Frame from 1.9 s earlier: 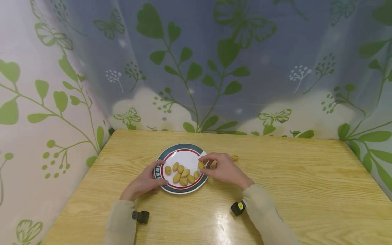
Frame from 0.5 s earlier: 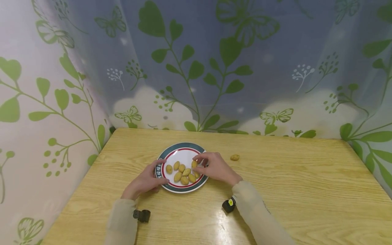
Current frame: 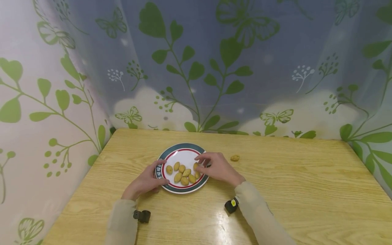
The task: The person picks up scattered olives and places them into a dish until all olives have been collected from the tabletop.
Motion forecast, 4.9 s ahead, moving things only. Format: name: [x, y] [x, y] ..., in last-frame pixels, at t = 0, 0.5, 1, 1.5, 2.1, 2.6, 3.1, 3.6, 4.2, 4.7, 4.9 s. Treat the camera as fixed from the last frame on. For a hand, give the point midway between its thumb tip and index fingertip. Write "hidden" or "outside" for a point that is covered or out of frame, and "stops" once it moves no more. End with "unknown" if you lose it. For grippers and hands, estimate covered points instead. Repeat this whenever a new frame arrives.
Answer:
right hand: [196, 163] [203, 159] [213, 154] [223, 154] [234, 155] stops

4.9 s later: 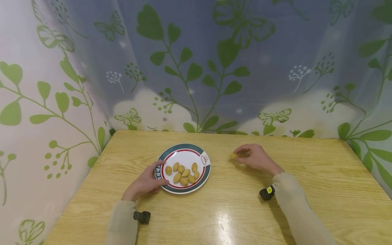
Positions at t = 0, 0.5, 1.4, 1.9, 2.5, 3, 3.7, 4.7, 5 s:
yellow-green olive: [233, 156] [226, 155] [206, 156] [198, 157] [193, 156] [190, 157] [186, 158] [186, 162] [186, 162]
right hand: [232, 155] [226, 154] [207, 156] [200, 157] [194, 157] [191, 157] [187, 158] stops

